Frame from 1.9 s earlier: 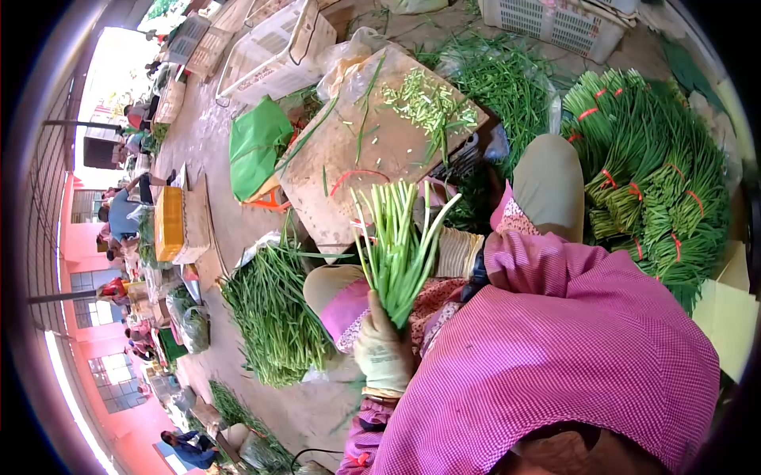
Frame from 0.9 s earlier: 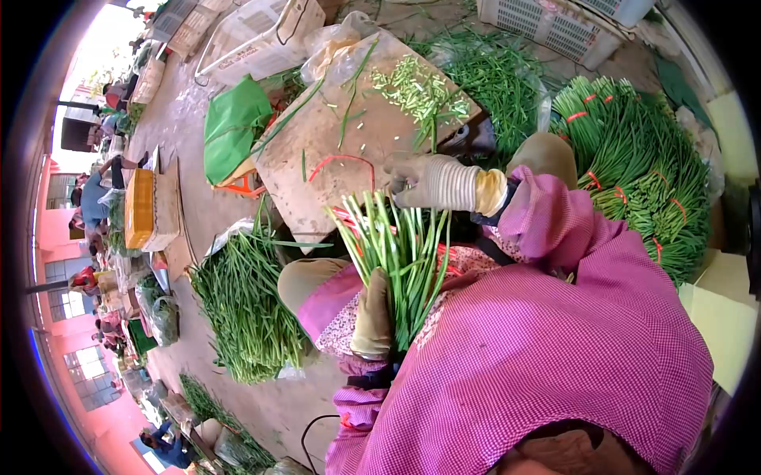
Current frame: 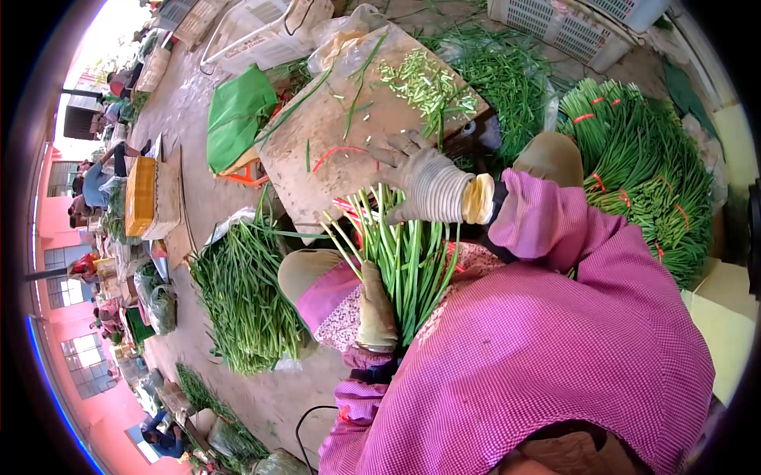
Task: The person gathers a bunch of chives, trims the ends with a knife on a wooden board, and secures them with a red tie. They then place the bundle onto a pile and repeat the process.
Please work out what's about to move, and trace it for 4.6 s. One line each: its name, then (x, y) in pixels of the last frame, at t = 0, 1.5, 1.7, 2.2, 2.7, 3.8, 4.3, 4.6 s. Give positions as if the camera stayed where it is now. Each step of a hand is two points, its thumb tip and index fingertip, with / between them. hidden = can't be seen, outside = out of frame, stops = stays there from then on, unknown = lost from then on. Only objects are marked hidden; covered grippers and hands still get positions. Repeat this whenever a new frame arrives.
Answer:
bunch of trimmed chives: (404, 268) (407, 260) (415, 264) (415, 264) (405, 264) (386, 239) (370, 269) (372, 267)
left hand: (365, 260)/(392, 245) (380, 259)/(403, 251) (389, 261)/(407, 255) (387, 263)/(403, 255) (376, 266)/(394, 258) (419, 265)/(385, 240) (376, 276)/(387, 272) (381, 280)/(392, 278)
right hand: (392, 218)/(377, 170) (426, 129)/(428, 93) (414, 179)/(414, 160) (421, 166)/(426, 125) (453, 140)/(463, 125) (362, 221)/(361, 217) (386, 108)/(383, 112) (388, 150)/(392, 143)

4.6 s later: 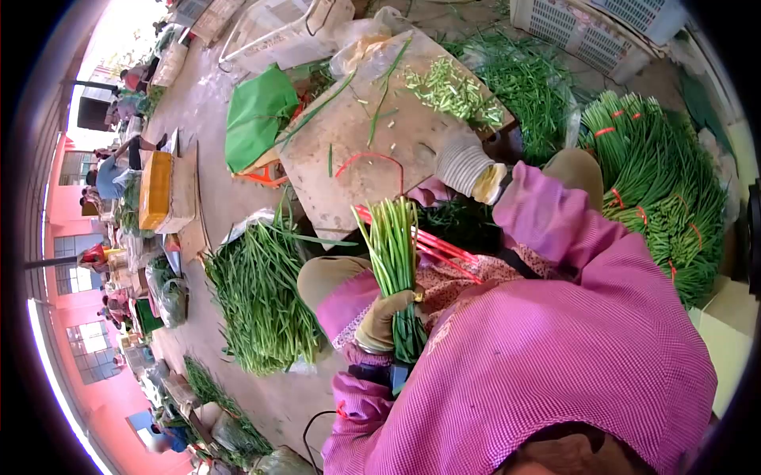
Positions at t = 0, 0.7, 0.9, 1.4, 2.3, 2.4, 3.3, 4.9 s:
bunch of trimmed chives: (397, 279) (403, 282) (402, 281) (394, 293) (398, 291) (399, 297) (399, 291) (330, 286)
left hand: (406, 293)/(416, 291) (387, 274)/(423, 272) (388, 270)/(421, 266) (367, 272)/(391, 256) (378, 276)/(398, 261) (384, 279)/(393, 262) (369, 283)/(387, 270) (359, 301)/(365, 286)
right hand: (417, 162)/(420, 155) (421, 142)/(443, 122) (407, 239)/(428, 224) (385, 296)/(393, 253) (404, 306)/(400, 276) (397, 299)/(389, 275) (414, 303)/(428, 283) (388, 165)/(399, 156)

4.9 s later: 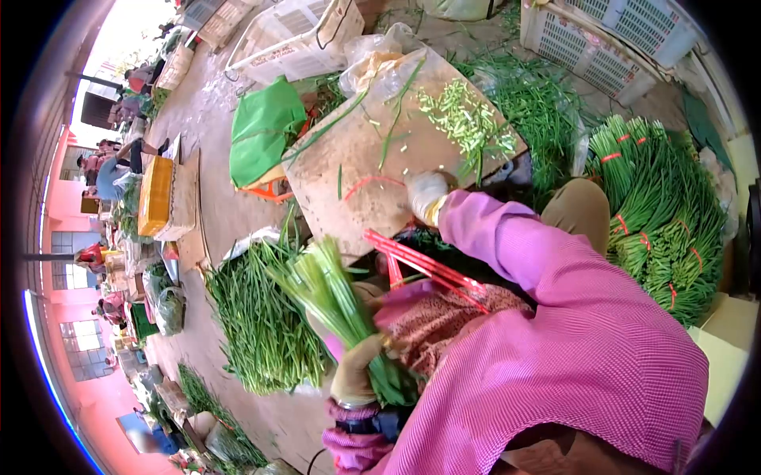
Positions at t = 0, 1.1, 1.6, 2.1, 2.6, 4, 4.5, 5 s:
bunch of trimmed chives: (347, 321) (283, 280) (269, 258) (263, 245) (304, 149) hidden (366, 164) (359, 172)
red tie: (375, 178) (420, 115) (337, 132) (433, 129) (405, 125) (398, 135) stops
left hand: (378, 337)/(383, 320) (307, 249)/(306, 232) (290, 230)/(289, 215) (284, 224)/(281, 207) (306, 141)/(298, 113) unknown
right hand: (401, 192)/(412, 182) (442, 101)/(446, 109) (354, 135)/(357, 137) (452, 131)/(456, 134) (410, 132)/(417, 142) (407, 117)/(409, 118) (459, 75)/(460, 71) (403, 113)/(402, 108)

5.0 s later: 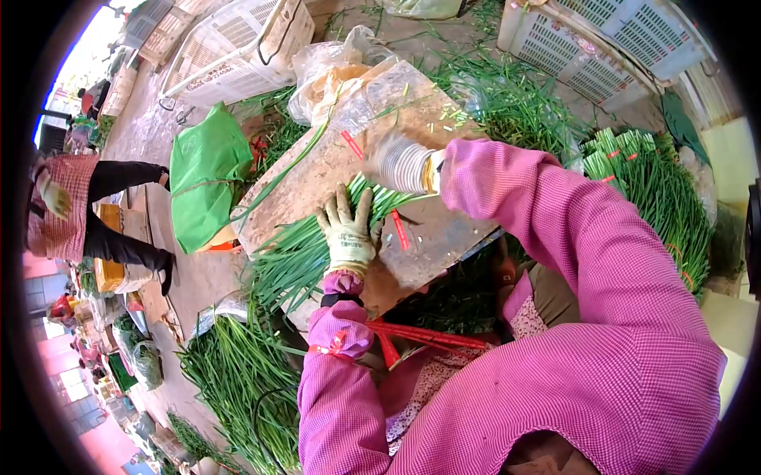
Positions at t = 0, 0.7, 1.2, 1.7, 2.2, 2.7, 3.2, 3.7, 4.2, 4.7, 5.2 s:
bunch of trimmed chives: (327, 230) (336, 220) (327, 232) (314, 243) stops
small bunch of chives: hidden hidden hidden hidden (267, 349) (276, 354) (246, 380) (257, 370) (221, 414) (205, 449) hidden
left hand: (378, 220)/(369, 187) (379, 219)/(358, 186) (375, 230)/(339, 187) (203, 372)/(195, 365) (226, 327)/(214, 340) (224, 317)/(235, 329) (199, 353)/(206, 353) (208, 345)/(215, 345) (182, 395)/(188, 388) (217, 442)/(192, 430) unknown
right hand: (384, 165)/(380, 155) (423, 92)/(428, 86) (443, 126)/(439, 117) (374, 244)/(383, 231) (236, 324)/(261, 328) (238, 329)/(249, 327) (209, 350)/(219, 343) (219, 347)/(231, 345) (189, 408)/(192, 393) (183, 472)/(162, 438) unknown

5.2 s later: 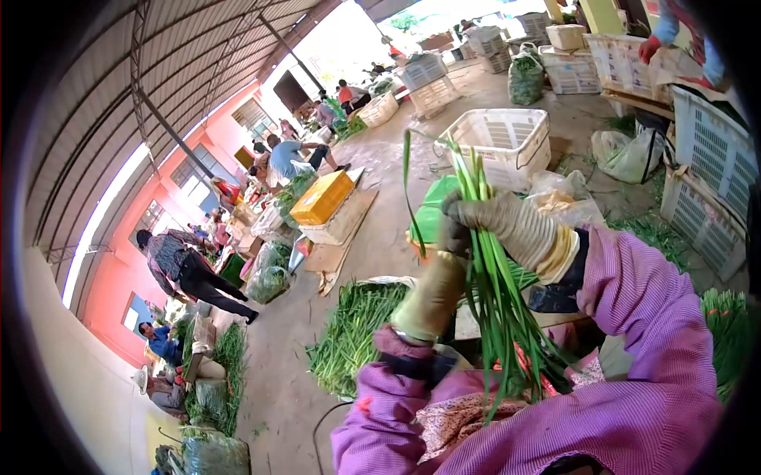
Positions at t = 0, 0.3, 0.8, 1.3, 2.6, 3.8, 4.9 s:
small bunch of chives: (497, 279) (552, 317) (573, 334) (574, 340) (353, 310) hidden hidden
left hand: (441, 247)/(460, 214) (548, 289)/(567, 295) (570, 305)/(587, 296) (570, 306)/(586, 315) (339, 392)/(340, 388) (353, 375)/(352, 368) (345, 357)/(334, 353)
right hand: (456, 207)/(451, 215) (519, 265)/(519, 263) (558, 225)/(540, 226) (570, 289)/(564, 278) (351, 341)/(338, 337) (375, 374)/(346, 359) (352, 343)/(341, 327)

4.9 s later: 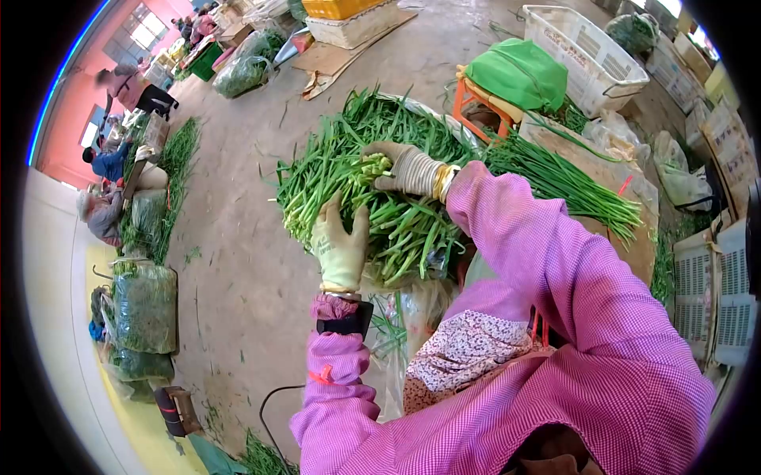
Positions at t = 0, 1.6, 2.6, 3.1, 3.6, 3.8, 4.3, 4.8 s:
large bunch of leafy chives: (363, 172) (365, 163) hidden (713, 104) hidden hidden (686, 343) (676, 340)
left hand: (360, 207)/(337, 194) (398, 194)/(363, 175) unknown

